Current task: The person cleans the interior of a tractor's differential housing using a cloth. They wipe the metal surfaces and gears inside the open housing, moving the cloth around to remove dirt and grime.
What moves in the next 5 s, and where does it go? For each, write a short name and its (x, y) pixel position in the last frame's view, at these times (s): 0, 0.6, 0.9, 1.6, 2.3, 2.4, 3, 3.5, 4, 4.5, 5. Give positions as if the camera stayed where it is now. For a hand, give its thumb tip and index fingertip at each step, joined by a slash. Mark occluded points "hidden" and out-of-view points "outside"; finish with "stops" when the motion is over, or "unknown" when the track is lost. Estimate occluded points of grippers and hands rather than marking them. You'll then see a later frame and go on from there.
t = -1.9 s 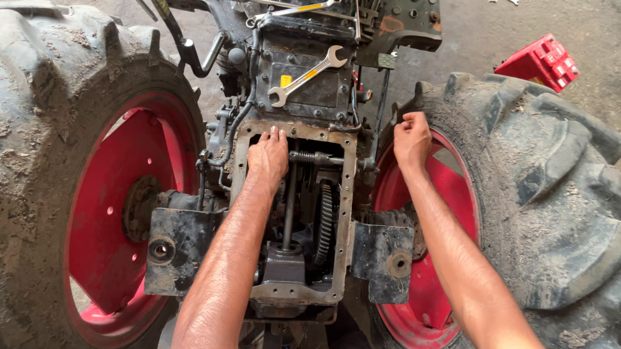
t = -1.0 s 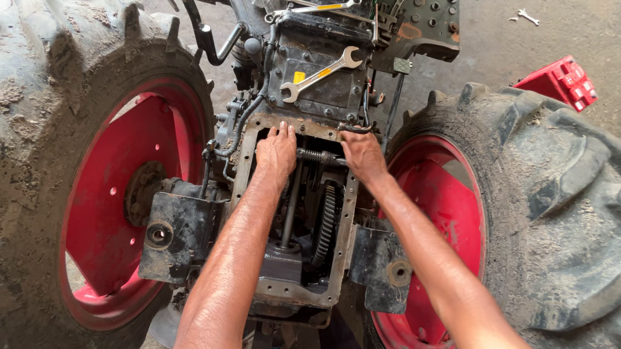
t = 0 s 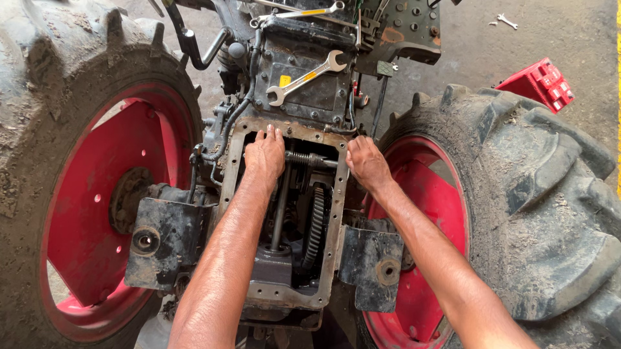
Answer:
light grey cloth: hidden hidden hidden hidden hidden hidden hidden (257, 146) (291, 164) (325, 181) (331, 193)
left hand: (270, 154)/(276, 127) (272, 154)/(276, 128) (272, 154)/(275, 126) (275, 153)/(273, 127) (276, 155)/(274, 127) (275, 155)/(275, 127) (276, 156)/(274, 128) (277, 158)/(280, 130) (311, 188)/(319, 158) (322, 183)/(324, 168) (333, 192)/(328, 191)
right hand: (349, 153)/(352, 149) (349, 134)/(354, 137) (356, 136)/(359, 138) (353, 129)/(355, 130) (349, 132)/(357, 131) (353, 131)/(359, 133) (395, 155)/(398, 154) (352, 162)/(356, 164) (373, 196)/(377, 196) (348, 195)/(350, 189) (342, 194)/(348, 194)

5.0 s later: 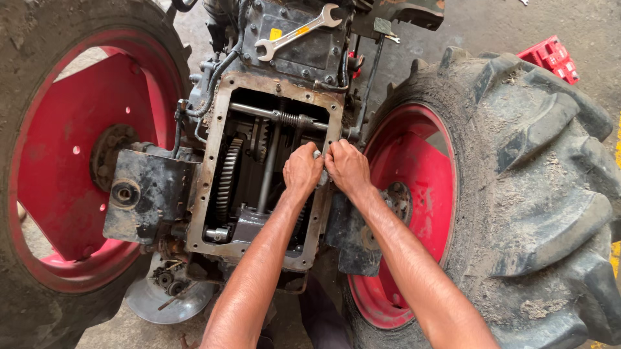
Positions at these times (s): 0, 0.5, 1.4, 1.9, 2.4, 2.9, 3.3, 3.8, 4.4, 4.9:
light grey cloth: (317, 155) (339, 173) (296, 157) (276, 149) (274, 153) (290, 150) (304, 148) (322, 145) (375, 158) (333, 188)
left hand: (320, 153)/(315, 153) (347, 163)/(339, 162) (299, 136)/(298, 106) (299, 142)/(299, 107) (298, 143)/(300, 107) (300, 141)/(301, 106) (297, 142)/(300, 107) (321, 146)/(315, 131) (366, 153)/(377, 139) (331, 207)/(343, 188)
right hand: (328, 155)/(334, 156) (381, 140)/(386, 145) (330, 107)/(333, 104) (339, 101)/(344, 104) (371, 105)/(368, 101) (326, 152)/(331, 152) (355, 134)/(359, 140) (375, 162)/(373, 153) (400, 155)/(395, 148) (388, 192)/(383, 185)

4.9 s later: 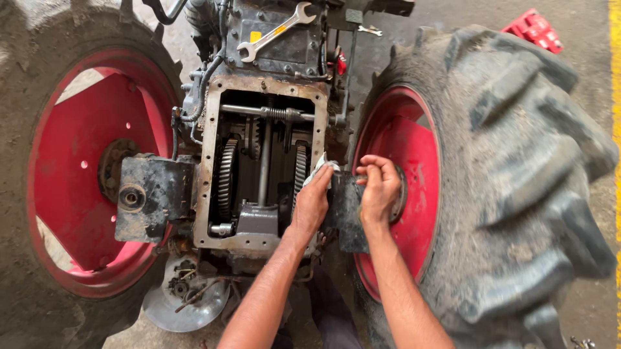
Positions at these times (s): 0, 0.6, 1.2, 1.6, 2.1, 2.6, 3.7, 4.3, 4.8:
light grey cloth: (321, 169) (326, 303) (261, 310) (266, 230) (275, 222) (275, 220) (274, 217) (292, 230) (294, 231)
left hand: (322, 188)/(330, 168) (318, 299)/(324, 287) (256, 310)/(260, 297) (288, 250)/(288, 234) (299, 237)/(293, 217) stops
right hand: (372, 165)/(366, 159) (344, 286)/(345, 278) (290, 331)/(279, 332) (307, 210)/(306, 202) (314, 188)/(312, 181) (314, 191)/(312, 186) (312, 205)/(307, 199) (311, 204)/(307, 196) (313, 207)/(307, 203)

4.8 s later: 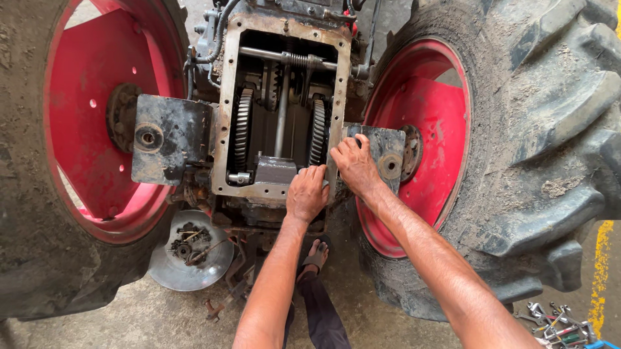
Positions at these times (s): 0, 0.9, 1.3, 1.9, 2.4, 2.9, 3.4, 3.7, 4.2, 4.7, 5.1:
right hand: (342, 160)/(337, 155) (337, 175)/(338, 170) (341, 171)/(339, 168) (341, 186)/(339, 178) (337, 205)/(340, 201) (331, 179)/(331, 177) (336, 198)/(335, 193) (333, 182)/(332, 183) (353, 203)/(350, 201) (332, 197)/(332, 198) (338, 190)/(337, 187)

